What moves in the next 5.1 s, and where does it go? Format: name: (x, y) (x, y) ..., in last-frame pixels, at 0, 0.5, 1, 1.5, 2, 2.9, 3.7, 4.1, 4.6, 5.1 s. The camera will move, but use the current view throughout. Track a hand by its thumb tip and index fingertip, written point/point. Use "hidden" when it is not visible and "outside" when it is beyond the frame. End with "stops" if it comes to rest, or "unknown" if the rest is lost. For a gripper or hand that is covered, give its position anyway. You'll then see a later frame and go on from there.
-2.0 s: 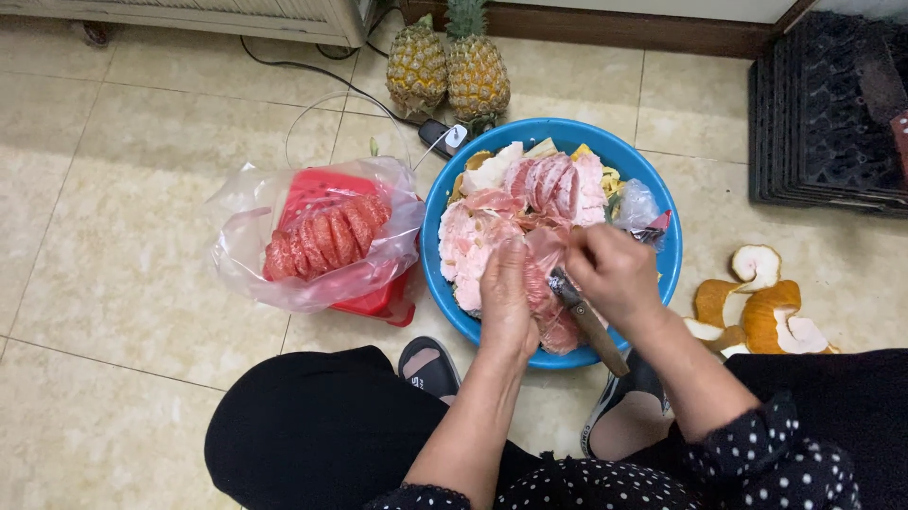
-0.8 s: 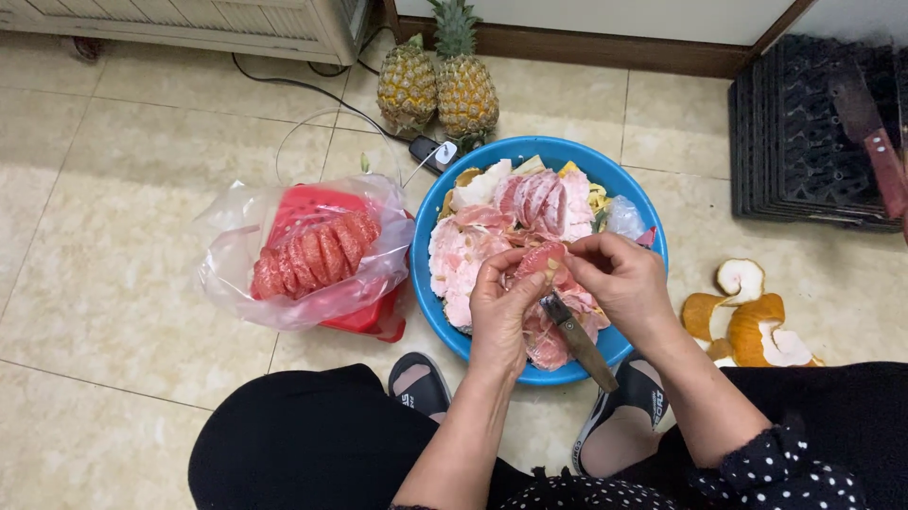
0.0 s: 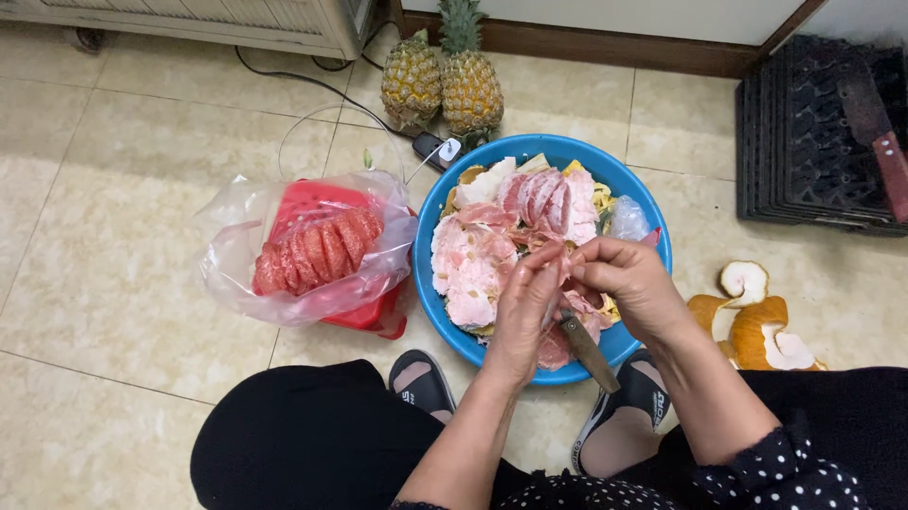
pink pomelo segment: (559, 272) (540, 279) (522, 283) (526, 287) (530, 290) (536, 266) (540, 281) (544, 270) (546, 268) (532, 285)
left hand: (550, 268)/(557, 249) (524, 256)/(539, 245) (498, 248)/(512, 253) (505, 249)/(501, 253) (522, 248)/(514, 254) (503, 256)/(518, 238) (520, 256)/(535, 245) (532, 265)/(539, 244) (541, 269)/(545, 242) (515, 257)/(523, 239)
right hand: (576, 272)/(573, 267) (560, 272)/(557, 267) (564, 283)/(567, 285) (537, 310)/(543, 307) (569, 266)/(578, 271) (543, 291)/(554, 265) (552, 280)/(550, 271) (542, 279)/(552, 271) (541, 278)/(552, 271) (557, 276)/(563, 266)

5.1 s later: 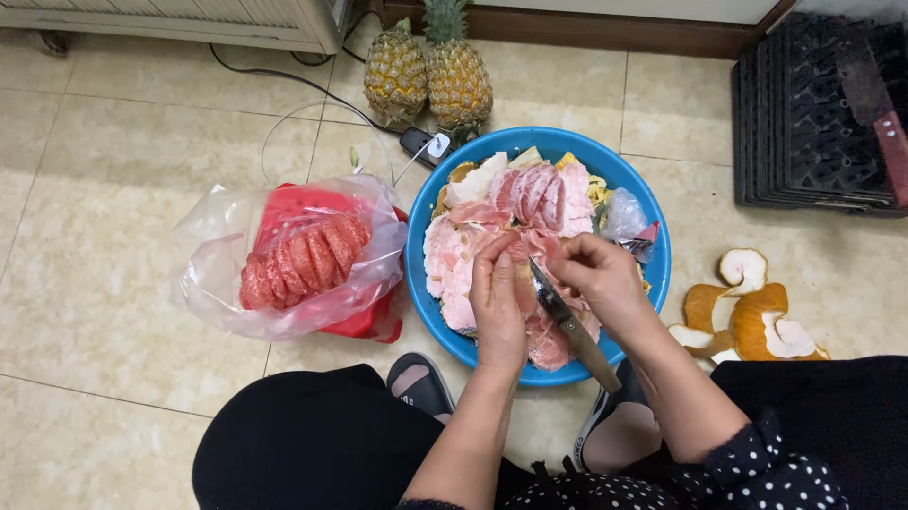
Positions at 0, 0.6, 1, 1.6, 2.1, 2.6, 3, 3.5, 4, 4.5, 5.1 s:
wooden-handled knife: (572, 326) (572, 326) (572, 326) (572, 326) (572, 326) (572, 326) (572, 326) (572, 326) (572, 326) (573, 330) (602, 316)
pink pomelo segment: (524, 283) (540, 269) (535, 267) (527, 279) (528, 281) (527, 281) (529, 280) (514, 274) (521, 273) (511, 272) (510, 274)
left hand: (504, 256)/(513, 236) (524, 261)/(536, 245) (517, 258)/(527, 240) (505, 255)/(513, 240) (506, 259)/(513, 238) (503, 254)/(508, 238) (507, 253)/(513, 235) (496, 248)/(502, 233) (501, 249)/(508, 232) (486, 241)/(511, 228) (482, 244)/(490, 226)
right hand: (549, 272)/(555, 261) (544, 278)/(545, 272) (540, 281)/(542, 271) (541, 282)/(542, 270) (541, 281)/(541, 267) (536, 290)/(540, 272) (538, 286)/(541, 268) (562, 272)/(568, 258) (532, 275)/(535, 267) (574, 323)/(576, 276) (598, 315)/(585, 275)

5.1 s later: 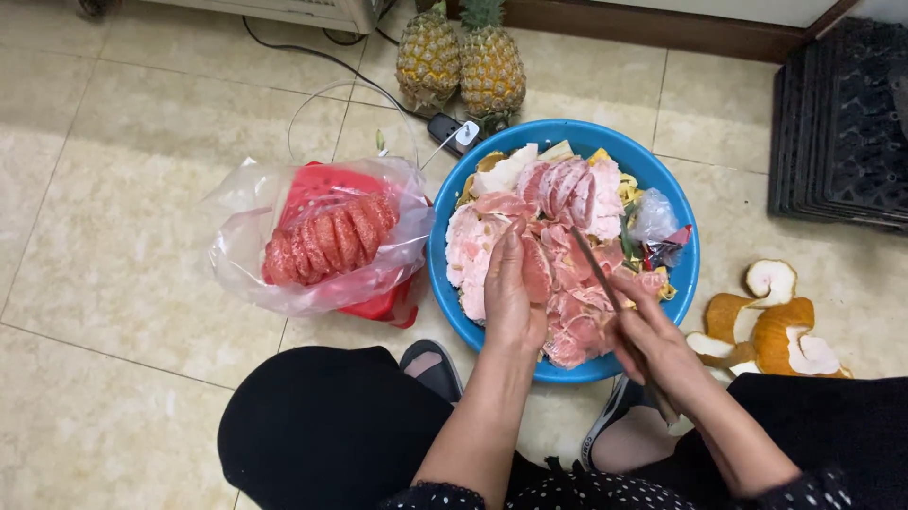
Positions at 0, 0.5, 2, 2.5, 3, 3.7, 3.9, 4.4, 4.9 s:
wooden-handled knife: (624, 319) (620, 370) (586, 317) (676, 287) (621, 339) (644, 269) (638, 306) (634, 340) (610, 305)
pink pomelo segment: (535, 269) (528, 268) (544, 263) (558, 280) (546, 264) (568, 283) (561, 280) (553, 266) (566, 282)
left hand: (509, 237)/(518, 220) (501, 239)/(516, 226) (537, 242)/(542, 232) (542, 246)/(555, 230) (520, 238)/(541, 227) (553, 246)/(574, 229) (538, 241)/(560, 223) (531, 244)/(554, 230) (567, 259)/(584, 240)
right hand: (621, 317)/(610, 276) (599, 390)/(601, 322) (568, 337)/(558, 286) (656, 278)/(637, 233) (596, 354)/(601, 281) (642, 284)/(625, 241) (635, 320)/(621, 274) (611, 356)/(615, 278) (597, 334)/(590, 275)

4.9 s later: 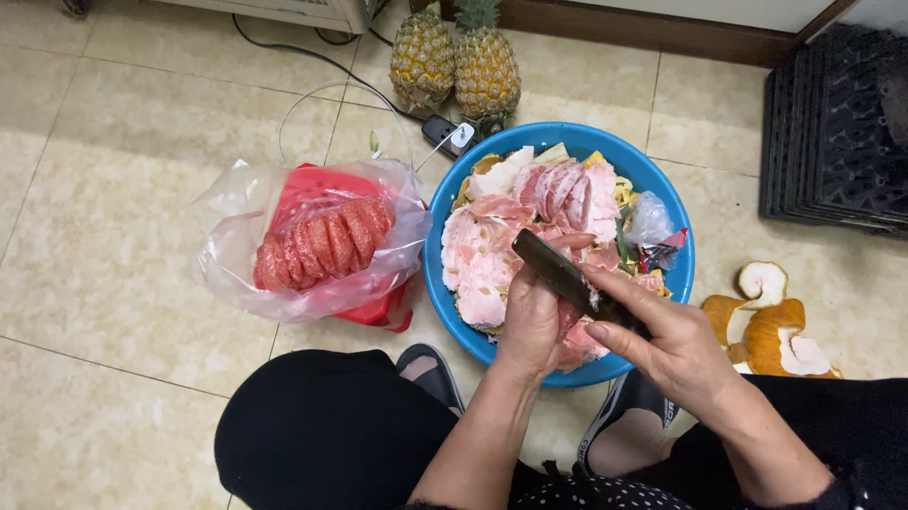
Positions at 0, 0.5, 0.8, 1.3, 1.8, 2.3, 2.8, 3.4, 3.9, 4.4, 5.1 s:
wooden-handled knife: (610, 307) (608, 289) (592, 322) (596, 337) (596, 337) hidden hidden (567, 300) (586, 323) (597, 348) (605, 367)
pink pomelo segment: (565, 283) (552, 285) (546, 289) (554, 290) (464, 247) (348, 222) (361, 230) (360, 218) stops
pink pomelo segment: (577, 200) (577, 200) (577, 200) (577, 200) (577, 200) (577, 200) (577, 200) (577, 200) (588, 195) (601, 190) (534, 256)
left hand: (567, 260)/(584, 242) (544, 248)/(554, 220) (530, 255)/(528, 225) (545, 264)/(546, 248) (425, 284)/(417, 261) (466, 283)/(471, 266) (469, 277)/(480, 268) (501, 250)/(494, 231) (587, 185)/(580, 168) (610, 181)/(603, 174) (514, 232)/(527, 226)
right hand: (597, 337)/(591, 277) (588, 302)/(605, 268) (576, 325)/(587, 290) (567, 291)/(563, 259) (464, 248)/(461, 218) (342, 214)/(340, 198) (350, 221)/(356, 199) (560, 326)/(557, 276) (591, 349)/(597, 290) (597, 352)/(595, 317) (592, 391)/(604, 317)

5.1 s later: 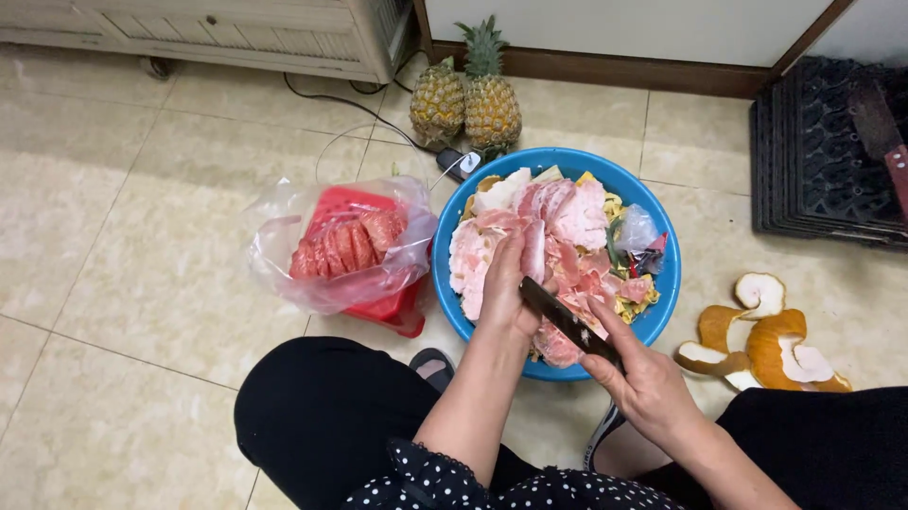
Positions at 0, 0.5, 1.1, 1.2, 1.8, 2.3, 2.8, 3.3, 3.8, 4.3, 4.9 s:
wooden-handled knife: (599, 347) (592, 331) (639, 271) (646, 268) (584, 320) (603, 277) (608, 266) (596, 296) (582, 331) stops
pink pomelo segment: (533, 252) (546, 262) (543, 281) (540, 283) (537, 267) (543, 286) (558, 322) (539, 284) (541, 283) (545, 283) (539, 273)
left hand: (514, 231)/(526, 227) (526, 247)/(538, 240) (533, 252)/(533, 257) (528, 258)/(537, 251) (515, 252)/(525, 246) (534, 253)/(537, 257) (555, 284)/(575, 296) (526, 250)/(532, 255) (523, 251)/(530, 255) (523, 248)/(531, 253) (506, 245)/(519, 250)
right hand: (585, 365)/(595, 301) (577, 350)/(581, 288) (632, 271)/(613, 236) (638, 269)/(620, 237) (565, 338)/(569, 271) (607, 271)/(583, 234) (602, 251)/(588, 235) (571, 317)/(584, 306) (556, 281)/(554, 265) (563, 285)/(564, 279) (558, 300)/(557, 293)

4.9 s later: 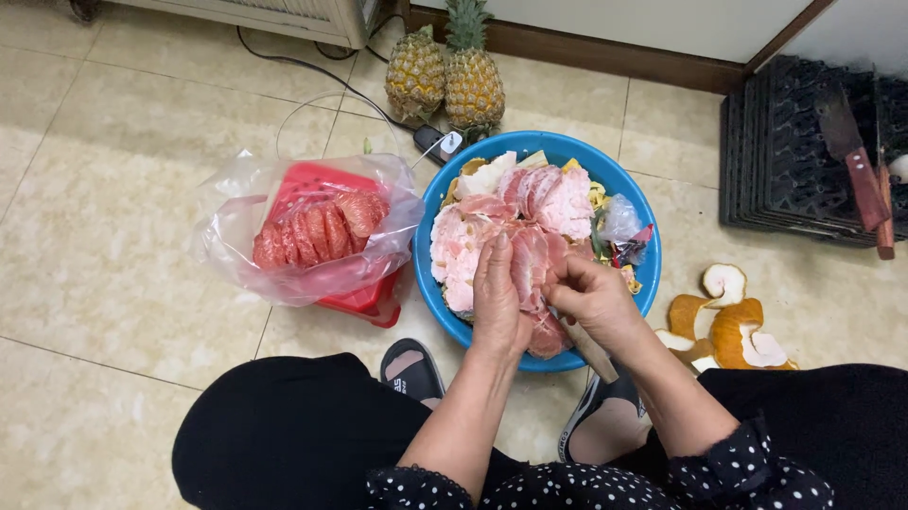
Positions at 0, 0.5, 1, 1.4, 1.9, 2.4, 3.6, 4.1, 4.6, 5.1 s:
pink pomelo segment: (531, 266) (549, 260) (511, 263) hidden hidden hidden (557, 252) (581, 258) (606, 265) (633, 273)
left hand: (500, 236)/(513, 241) (556, 256)/(551, 246) (487, 241)/(512, 225) (480, 247)/(491, 227) unknown
right hand: (549, 294)/(547, 287) (555, 256)/(554, 270) (561, 267)/(554, 283) (517, 289)/(517, 278) unknown

